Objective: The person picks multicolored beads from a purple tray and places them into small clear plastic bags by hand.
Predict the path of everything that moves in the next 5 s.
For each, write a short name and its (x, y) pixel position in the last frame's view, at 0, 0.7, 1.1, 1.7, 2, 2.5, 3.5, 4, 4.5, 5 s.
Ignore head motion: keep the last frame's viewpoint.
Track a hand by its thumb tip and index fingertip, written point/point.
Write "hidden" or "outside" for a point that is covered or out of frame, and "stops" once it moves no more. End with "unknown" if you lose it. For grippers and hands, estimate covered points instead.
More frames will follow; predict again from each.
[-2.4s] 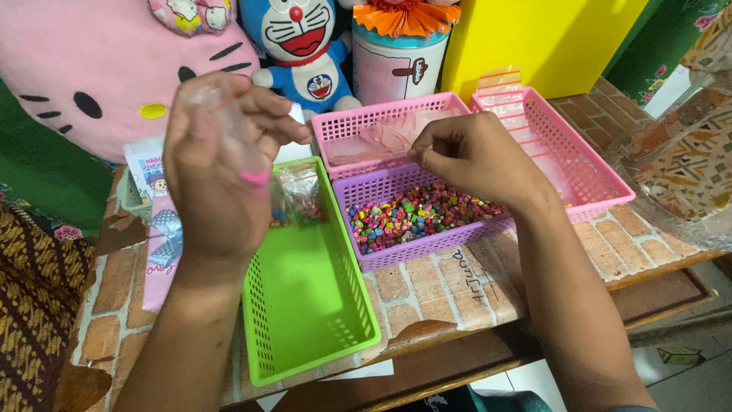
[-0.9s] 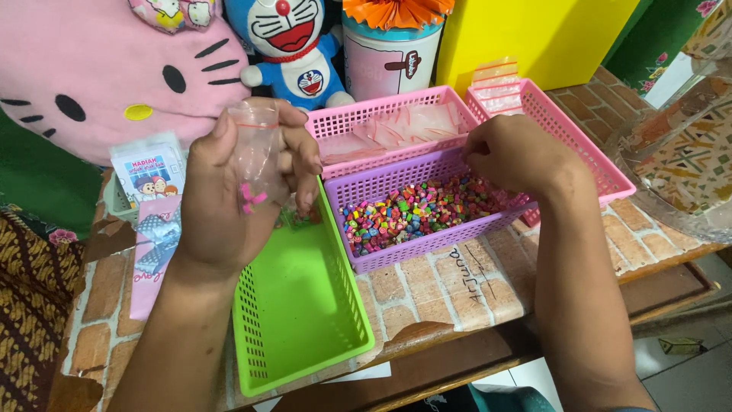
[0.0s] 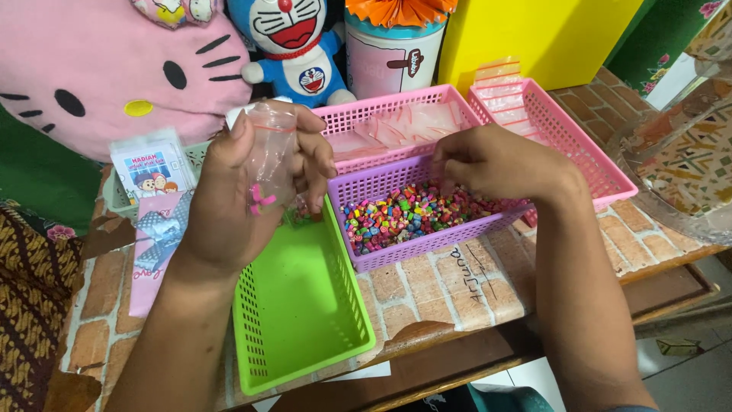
small clear zip bag with beads: (269, 157) (275, 160) (275, 160) (273, 160) (271, 159) (268, 157) (290, 165) (318, 196) (347, 214) (344, 221)
pink and yellow bead: hidden hidden hidden hidden hidden hidden (362, 198) (380, 169) hidden hidden
left hand: (249, 122)/(316, 130) (260, 128)/(323, 137) (260, 127)/(324, 137) (253, 118)/(323, 134) (251, 118)/(321, 132) (245, 116)/(314, 131) (274, 124)/(340, 147) (326, 165)/(367, 176) (367, 207)/(365, 237) (350, 182)/(375, 237)
right hand: (449, 168)/(443, 188) (391, 216)/(376, 231) (391, 203)/(378, 216) (393, 196)/(378, 203) (385, 207)/(371, 220) (383, 206)/(362, 213) (369, 197)/(365, 198) (389, 172)/(381, 167) (375, 201)/(369, 200) (361, 207)/(366, 206)

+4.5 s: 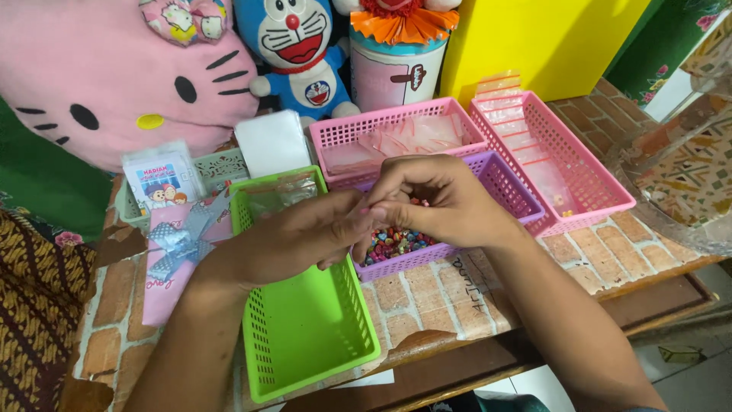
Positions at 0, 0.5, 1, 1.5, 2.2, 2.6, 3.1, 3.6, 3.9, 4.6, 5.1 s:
small clear zip bag with beads: (350, 227) (347, 232) (352, 230) (372, 180) (371, 185) (371, 199) (370, 200) (357, 241) (336, 247) (301, 295) (301, 295)
left hand: (369, 220)/(367, 248) (353, 196)/(376, 247) (349, 191)/(396, 232) (343, 204)/(371, 203) (354, 222)/(375, 207) (366, 219)/(378, 215) (363, 232)/(381, 233) (343, 200)/(394, 200) (330, 182)/(352, 226) (307, 261)/(311, 244) (280, 276)/(276, 268)
right hand: (377, 215)/(371, 213) (363, 219)/(368, 219) (370, 211)/(368, 209) (401, 161)/(393, 157) (400, 166)/(396, 164) (381, 192)/(376, 186) (388, 203)/(375, 175) (371, 218)/(354, 213) (391, 183)/(376, 172) (381, 208)/(369, 214) (384, 205)/(380, 208)

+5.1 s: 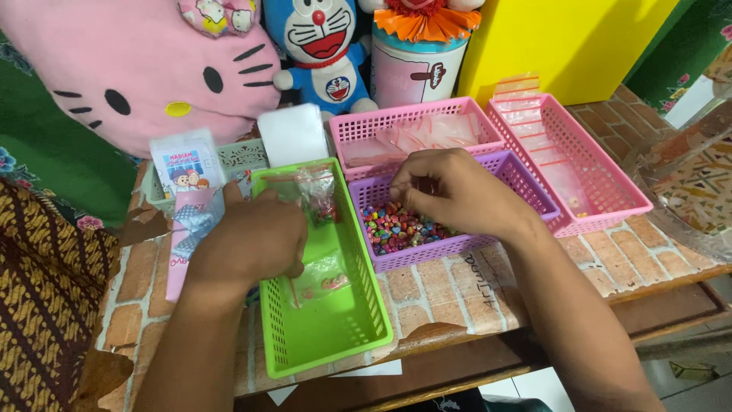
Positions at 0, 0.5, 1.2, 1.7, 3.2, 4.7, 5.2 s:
small clear zip bag with beads: (319, 283) (319, 283) (325, 247) (329, 212) (353, 190) (356, 203) (369, 218)
green bead: hidden hidden hidden hidden hidden (396, 183) (384, 211)
left hand: (296, 263)/(292, 256) (296, 272)/(302, 252) (322, 239)/(314, 244) (347, 199)/(341, 196) (388, 223)/(387, 190) (372, 203)/(374, 206) (393, 245)/(386, 226)
right hand: (402, 196)/(398, 200) (397, 219)/(392, 217) (408, 189)/(398, 181) (381, 219)/(371, 216) (417, 167)/(419, 160) (406, 186)/(402, 187) (393, 213)/(388, 212)

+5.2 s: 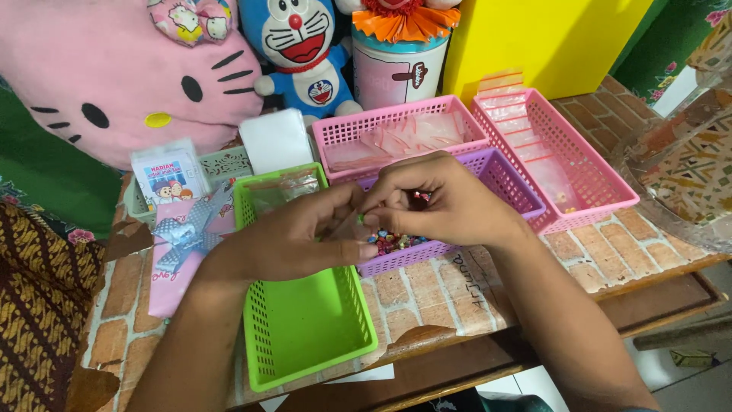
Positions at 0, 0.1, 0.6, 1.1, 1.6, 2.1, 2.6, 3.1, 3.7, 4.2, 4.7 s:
small clear zip bag with beads: (347, 227) (345, 221) (315, 209) (300, 201) (318, 230) (313, 297) (331, 265) (339, 246) (342, 235) (333, 208) (337, 214)
green bead: (361, 219) (356, 219) (329, 222) (297, 225) (297, 235) (297, 244) (297, 253) (306, 246) hidden hidden hidden
green bead: hidden hidden hidden hidden (382, 205) (388, 211) (376, 224) (356, 233) hidden hidden hidden
left hand: (372, 253)/(365, 233) (371, 244)/(361, 229) (330, 201)/(344, 199) (302, 174)/(340, 183) (325, 234)/(337, 249) (296, 356)/(354, 309) (337, 308)/(372, 271) (353, 281)/(362, 252) (360, 269)/(366, 239) (348, 227)/(358, 202) (353, 229)/(362, 208)
right hand: (370, 220)/(366, 219) (374, 215)/(371, 216) (380, 254)/(381, 262) (365, 244)/(362, 246) (385, 208)/(386, 201) (392, 213)/(391, 201) (383, 231)/(382, 216) (367, 239)/(362, 227) (368, 230)/(358, 222) (412, 220)/(400, 215) (418, 209)/(415, 210)

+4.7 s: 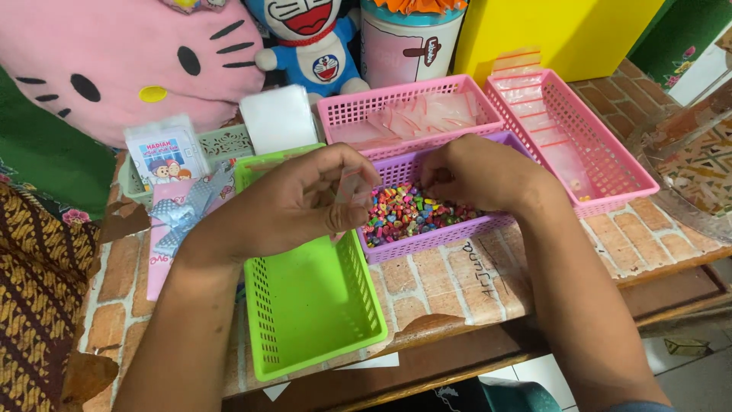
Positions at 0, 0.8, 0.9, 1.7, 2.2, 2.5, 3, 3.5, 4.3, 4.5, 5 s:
small clear zip bag with beads: (350, 198) (362, 206) (355, 203) (355, 199) (357, 198) (354, 200) (355, 201) (355, 200) (354, 202) (354, 201) (359, 211)
green bead: hidden hidden hidden hidden hidden hidden hidden hidden (429, 187) (428, 187) (393, 192)
left hand: (368, 214)/(376, 192) (381, 244)/(381, 212) (377, 238)/(377, 206) (376, 231)/(375, 202) (377, 228)/(374, 201) (377, 231)/(374, 201) (376, 230)/(375, 202) (378, 230)/(375, 203) (377, 230)/(374, 203) (378, 231)/(375, 203) (382, 244)/(376, 215)
right hand: (430, 194)/(425, 196) (388, 198)/(383, 186) (397, 191)/(392, 177) (430, 194)/(441, 201) (423, 194)/(431, 201) (424, 188)/(422, 192) (420, 200)/(432, 201) (414, 191)/(417, 196) (439, 188)/(435, 189) (438, 188)/(430, 189) (403, 198)/(399, 193)

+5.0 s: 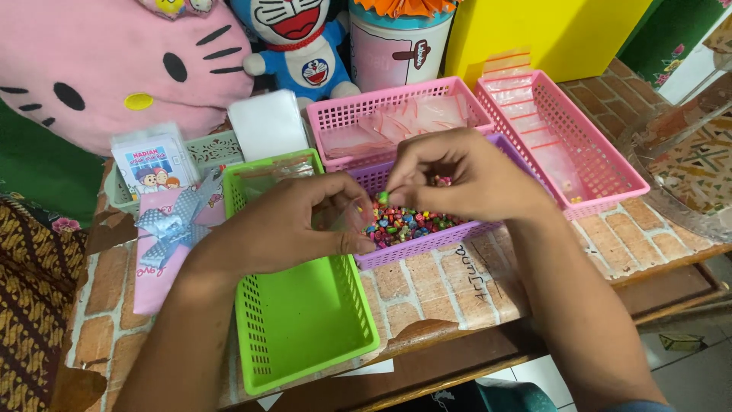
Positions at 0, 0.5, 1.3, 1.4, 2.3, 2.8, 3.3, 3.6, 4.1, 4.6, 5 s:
small clear zip bag with beads: (350, 217) (349, 210) (269, 133) (267, 130) (290, 147) (308, 157) (310, 157) (310, 158) (311, 158) (317, 162) (316, 162)
left hand: (373, 251)/(367, 222) (373, 241)/(367, 217) (298, 129)/(287, 114) (295, 128)/(284, 113) (322, 145)/(313, 132) (339, 163)/(333, 143) (340, 164)/(334, 146) (340, 166)/(334, 146) (340, 165)/(334, 146) (344, 167)/(336, 149) (344, 168)/(336, 150)
right hand: (394, 204)/(390, 199) (408, 169)/(405, 164) (437, 177)/(425, 176) (430, 203)/(416, 201) (419, 208)/(425, 204) (431, 183)/(423, 189) (432, 197)/(430, 200) (421, 197)/(427, 201) (430, 180)/(424, 184) (458, 170)/(443, 175) (441, 186)/(427, 186)

